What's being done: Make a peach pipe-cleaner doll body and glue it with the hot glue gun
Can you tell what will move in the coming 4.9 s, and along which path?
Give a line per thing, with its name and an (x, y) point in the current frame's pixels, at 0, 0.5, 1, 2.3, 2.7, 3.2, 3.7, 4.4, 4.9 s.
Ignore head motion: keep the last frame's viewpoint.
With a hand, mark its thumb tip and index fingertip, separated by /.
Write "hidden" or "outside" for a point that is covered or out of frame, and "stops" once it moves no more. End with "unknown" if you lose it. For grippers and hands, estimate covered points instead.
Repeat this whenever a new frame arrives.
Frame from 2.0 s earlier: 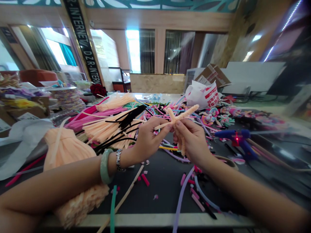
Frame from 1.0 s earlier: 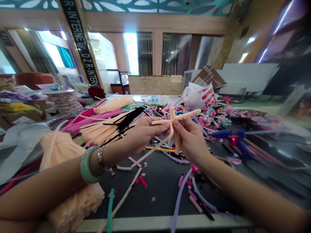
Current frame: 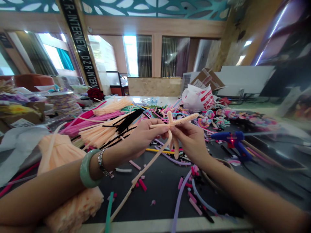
peach pipe-cleaner doll body: (172, 126) (173, 126) (172, 126) (167, 130) (166, 132) (167, 134) (170, 133) stops
left hand: (169, 128)/(167, 134) (171, 134)/(170, 132) (166, 134)/(167, 124) (167, 127)/(161, 126) (165, 130)/(158, 132) (168, 130)/(161, 129) (167, 129)/(166, 135) (167, 130)/(158, 134) (168, 129)/(167, 129)
right hand: (170, 128)/(169, 128) (172, 126)/(170, 131) (171, 126)/(170, 134) (169, 133)/(168, 138) (167, 135)/(167, 140) (169, 138)/(165, 137) (172, 133)/(171, 140) (168, 134)/(166, 137) (169, 132)/(167, 135)

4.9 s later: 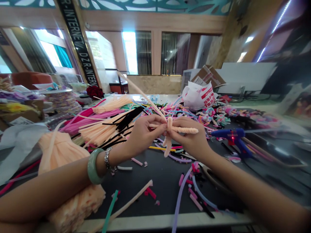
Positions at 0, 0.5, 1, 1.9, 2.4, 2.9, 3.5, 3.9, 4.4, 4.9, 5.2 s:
left hand: (168, 126)/(168, 126) (169, 128)/(169, 124) (168, 125)/(168, 127) (171, 133)/(170, 131) (171, 127)/(167, 125) (171, 124)/(158, 120) (167, 125)/(153, 130) (165, 122)/(151, 127) (167, 124)/(166, 123) (168, 125)/(167, 125) (170, 127)/(170, 127)
right hand: (170, 129)/(167, 132) (172, 126)/(170, 128) (173, 126)/(172, 129) (175, 125)/(173, 126) (173, 127)/(170, 127) (171, 130)/(167, 129) (169, 128)/(166, 132) (167, 130)/(164, 135) (168, 129)/(166, 133) (173, 124)/(170, 128) (174, 123)/(170, 127)

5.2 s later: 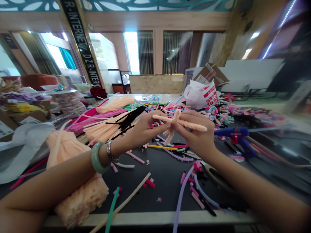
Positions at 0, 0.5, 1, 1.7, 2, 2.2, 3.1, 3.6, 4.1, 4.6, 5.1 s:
left hand: (171, 125)/(171, 125) (172, 132)/(177, 125) (170, 124)/(169, 116) (170, 120)/(163, 116) (170, 122)/(162, 122) (170, 122)/(167, 121) (171, 122)/(171, 120) (171, 123)/(170, 123) (172, 124)/(169, 126) (170, 128)/(172, 125) (170, 130)/(170, 121)

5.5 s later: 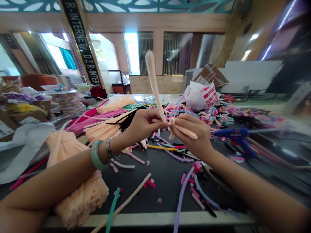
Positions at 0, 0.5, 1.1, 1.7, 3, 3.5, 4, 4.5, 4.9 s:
left hand: (170, 125)/(165, 125) (171, 125)/(164, 122) (169, 124)/(168, 120) (169, 124)/(169, 120) (168, 128)/(168, 123) (167, 124)/(159, 117) (170, 126)/(170, 120) (169, 124)/(170, 123) (169, 123)/(171, 119)

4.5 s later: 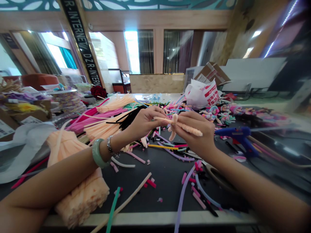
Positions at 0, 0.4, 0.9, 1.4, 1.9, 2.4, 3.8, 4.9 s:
left hand: (170, 122)/(170, 122) (170, 122)/(172, 118) (165, 126)/(172, 123) (166, 127)/(169, 122) (164, 127)/(168, 123) (165, 129)/(167, 126) (167, 122)/(155, 113) (168, 128)/(165, 117)

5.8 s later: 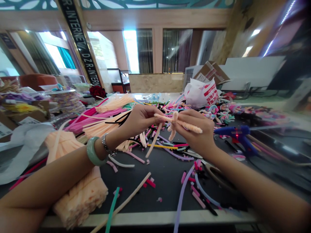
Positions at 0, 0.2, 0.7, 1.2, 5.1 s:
peach pipe-cleaner doll body: (174, 121) (175, 121) (175, 121) (174, 122) (173, 129)
left hand: (167, 119)/(167, 119) (166, 120)/(168, 116) (164, 123)/(167, 119) (164, 127)/(164, 122) (163, 133)/(162, 133)
right hand: (176, 121)/(171, 124) (176, 121)/(172, 124) (176, 121)/(171, 124) (175, 122)/(171, 126) (288, 143)/(289, 146)

